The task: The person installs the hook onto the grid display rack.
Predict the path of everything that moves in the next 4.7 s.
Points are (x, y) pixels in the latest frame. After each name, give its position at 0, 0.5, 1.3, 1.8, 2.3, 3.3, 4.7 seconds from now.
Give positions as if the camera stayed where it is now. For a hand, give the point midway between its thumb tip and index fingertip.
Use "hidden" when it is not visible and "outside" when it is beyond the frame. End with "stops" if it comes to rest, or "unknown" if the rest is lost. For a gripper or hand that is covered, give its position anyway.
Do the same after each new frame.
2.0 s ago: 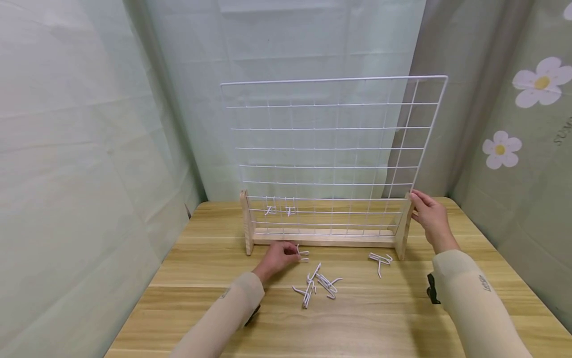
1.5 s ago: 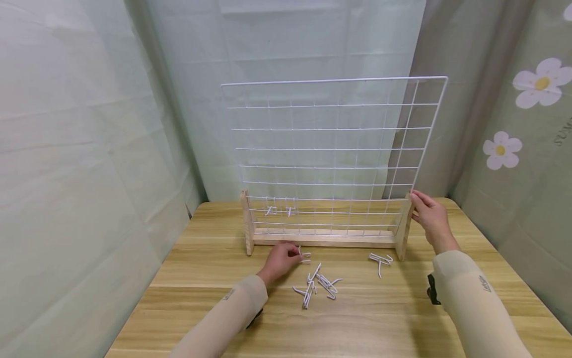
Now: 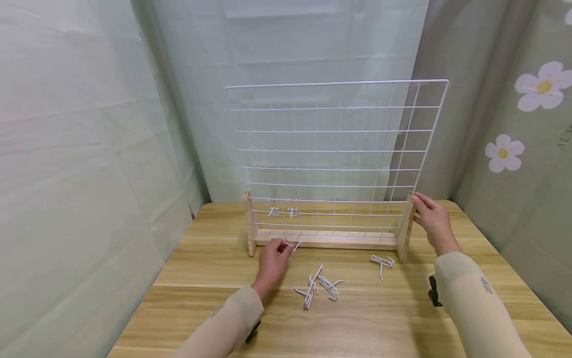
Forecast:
white metal grid hook: (295, 244) (289, 231) (284, 217) (279, 201) (271, 190) (265, 171) (269, 177)
left hand: (283, 248) (279, 237) (275, 219) (269, 204) (261, 192) (254, 172) (261, 180)

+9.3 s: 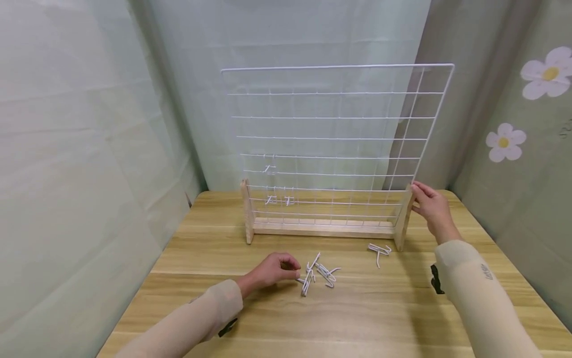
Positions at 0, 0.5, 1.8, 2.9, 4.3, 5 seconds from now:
white metal grid hook: (306, 283) (305, 283) (306, 283) (307, 283) (306, 271) (301, 247)
left hand: (290, 274) (292, 277) (296, 283) (296, 284) (295, 272) (292, 251)

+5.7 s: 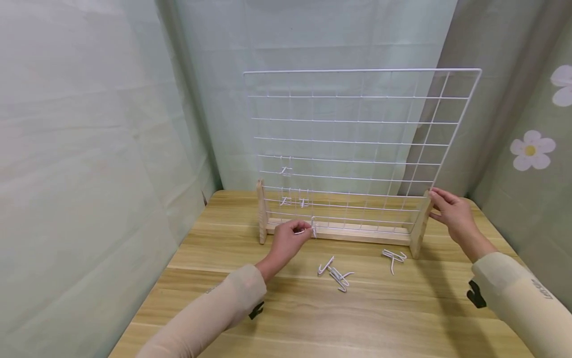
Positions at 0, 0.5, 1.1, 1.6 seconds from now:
white metal grid hook: (312, 227) (312, 211) (307, 193) (302, 180)
left hand: (302, 231) (303, 216) (298, 196) (294, 184)

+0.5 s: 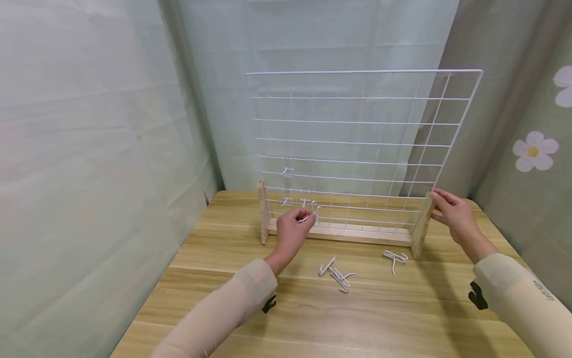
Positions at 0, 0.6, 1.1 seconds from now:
white metal grid hook: (314, 212) (308, 194) (303, 180)
left hand: (304, 216) (299, 197) (295, 185)

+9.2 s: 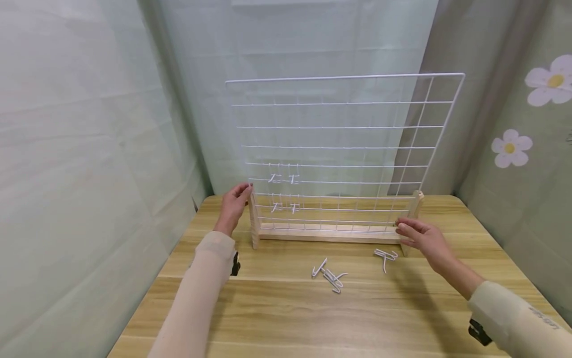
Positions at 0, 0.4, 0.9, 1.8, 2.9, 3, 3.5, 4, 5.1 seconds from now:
right hand: (391, 224) (371, 230) (350, 237) (329, 253) (322, 262) (322, 263) (328, 271) (323, 279) (321, 286)

